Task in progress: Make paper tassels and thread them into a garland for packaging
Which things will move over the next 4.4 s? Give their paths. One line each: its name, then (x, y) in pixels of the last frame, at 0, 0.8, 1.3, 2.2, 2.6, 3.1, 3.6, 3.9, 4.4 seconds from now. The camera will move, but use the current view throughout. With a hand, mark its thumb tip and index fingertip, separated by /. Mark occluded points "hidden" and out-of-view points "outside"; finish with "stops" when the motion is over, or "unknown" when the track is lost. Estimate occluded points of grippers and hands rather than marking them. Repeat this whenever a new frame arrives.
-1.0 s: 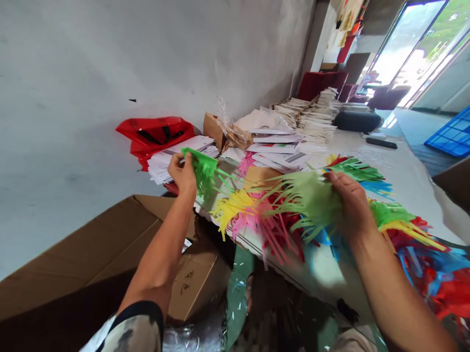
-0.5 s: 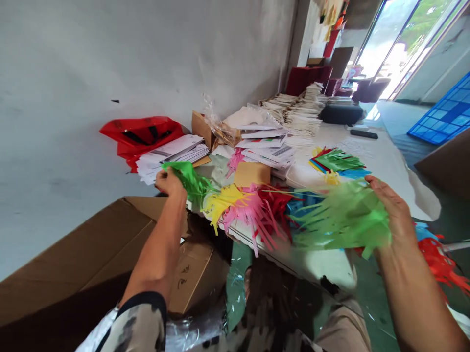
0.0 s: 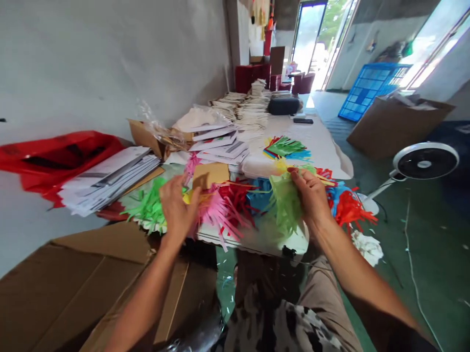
light green fringed paper tassel: (286, 202) (304, 225) (298, 233) (291, 210) (273, 220) (278, 225) (283, 236) (285, 232) (281, 234)
left hand: (199, 191)/(188, 176) (285, 204)/(291, 203) (299, 219)/(304, 210) (283, 217)/(271, 219) (235, 218)/(251, 208) (282, 254)/(286, 244) (284, 255)/(289, 252) (282, 249)/(283, 248) (271, 233)/(264, 240)
right hand: (291, 170)/(288, 171) (330, 199)/(331, 200) (312, 216)/(308, 219) (305, 195)/(302, 202) (292, 233)/(278, 230) (299, 247)/(288, 239) (330, 256)/(321, 237) (301, 248)/(298, 251) (297, 234)/(299, 237)

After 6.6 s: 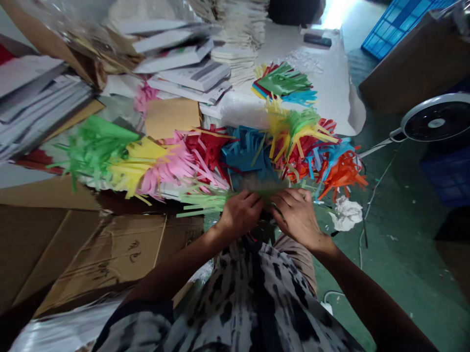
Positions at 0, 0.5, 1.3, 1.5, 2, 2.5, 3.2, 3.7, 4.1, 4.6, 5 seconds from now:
left hand: (261, 204)/(263, 205) (258, 205)/(261, 205) (248, 196)/(243, 201) (247, 195)/(244, 195) (229, 202)/(235, 207) (264, 203)/(263, 202) (244, 195)/(239, 198) (254, 203)/(262, 199) (231, 197)/(236, 196) (256, 196)/(257, 196) (252, 192)/(247, 194)
right hand: (271, 205)/(269, 199) (274, 205)/(267, 200) (277, 195)/(280, 196) (275, 193)/(279, 190) (279, 205)/(271, 197) (275, 198)/(273, 200) (275, 193)/(278, 197) (272, 196)/(269, 200) (275, 199)/(271, 200) (270, 196)/(271, 197) (270, 191)/(275, 194)

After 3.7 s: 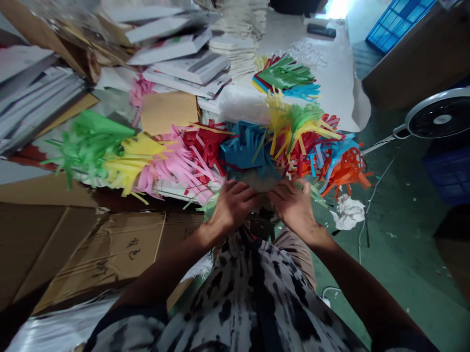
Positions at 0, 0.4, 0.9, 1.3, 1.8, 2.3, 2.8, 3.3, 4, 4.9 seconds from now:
light green fringed paper tassel: (262, 195) (254, 195) (264, 192) (261, 193) (262, 193) (257, 190) (269, 184) (276, 219) (298, 207) (239, 193)
left hand: (254, 201)/(262, 197) (230, 195)/(235, 194) (256, 194)/(257, 194) (251, 190)/(246, 192) (246, 190)/(241, 191) (252, 196)/(251, 199) (266, 186)/(262, 191) (306, 177)/(298, 188) (310, 169)/(302, 170) (233, 153)/(227, 158)
right hand: (272, 194)/(269, 198) (276, 197)/(272, 198) (271, 194)/(271, 196) (271, 189)/(275, 192) (277, 188)/(279, 188) (265, 190)/(262, 197) (274, 183)/(274, 188) (307, 166)/(298, 167) (307, 158)/(302, 163) (257, 172)/(249, 158)

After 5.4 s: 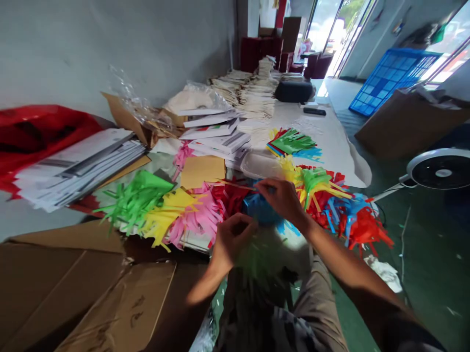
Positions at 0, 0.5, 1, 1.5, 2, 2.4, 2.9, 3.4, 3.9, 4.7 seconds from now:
light green fringed paper tassel: (257, 256) (256, 255) (260, 259) (282, 287) (298, 314) (310, 337) (319, 348) outside outside (276, 172)
left hand: (258, 223)/(255, 228) (255, 223)/(254, 224) (261, 225)/(257, 224) (289, 252)/(284, 251) (309, 274)/(302, 272) (320, 298)/(313, 294) (339, 307)/(328, 296) (366, 330)/(355, 319) outside (284, 193)/(287, 196)
right hand: (256, 185)/(254, 188) (264, 170)/(264, 170) (263, 206)/(257, 204) (292, 247)/(282, 238) (316, 271)/(299, 262) (330, 295)/(313, 289) (343, 300)/(329, 297) (373, 332)/(362, 316) outside (327, 302)/(321, 291)

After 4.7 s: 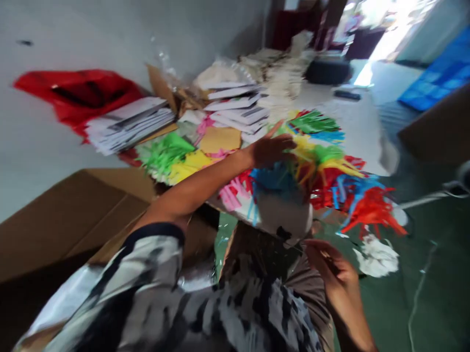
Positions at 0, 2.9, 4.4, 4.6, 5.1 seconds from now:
light green fringed paper tassel: (285, 143) (283, 154) stops
white garland string: hidden hidden (342, 306) (323, 296) (366, 289)
left hand: (287, 156)/(289, 161) outside (307, 276)/(290, 279) (307, 266)/(291, 271) (363, 282)/(351, 288)
right hand: (308, 251)/(305, 245) outside outside (371, 346)/outside (378, 296)/(356, 297)

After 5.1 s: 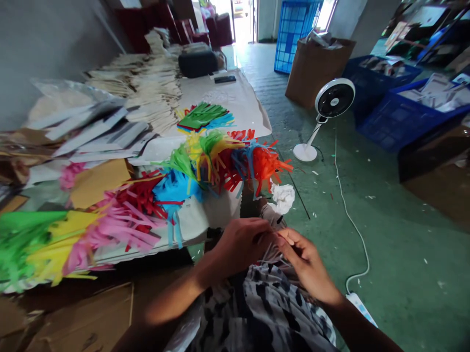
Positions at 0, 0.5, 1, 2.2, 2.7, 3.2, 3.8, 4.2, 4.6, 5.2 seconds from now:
white garland string: (275, 235) (272, 192) (274, 204) (243, 188) (237, 196) (239, 215) (242, 188) (242, 191) (244, 196) (250, 194)
orange-red paper tassel: (267, 164) (267, 164) (256, 172) (248, 219) (241, 220) stops
left hand: (272, 231)/(269, 241) (260, 183)/(258, 185) (248, 161)/(249, 159) (229, 173)/(228, 175) (231, 187)/(226, 181) (232, 184)/(234, 190) (235, 185)/(230, 188) (236, 191)/(232, 191) (244, 202)/(244, 199) (250, 202)/(246, 203)
right hand: (277, 236)/(272, 246) (284, 194)/(277, 194) (258, 175)/(258, 186) (243, 192)/(244, 192) (234, 199)/(237, 207) (233, 198)/(236, 206) (250, 189)/(253, 204) (246, 192)/(254, 210) (249, 193)/(250, 192) (252, 197)/(252, 203)

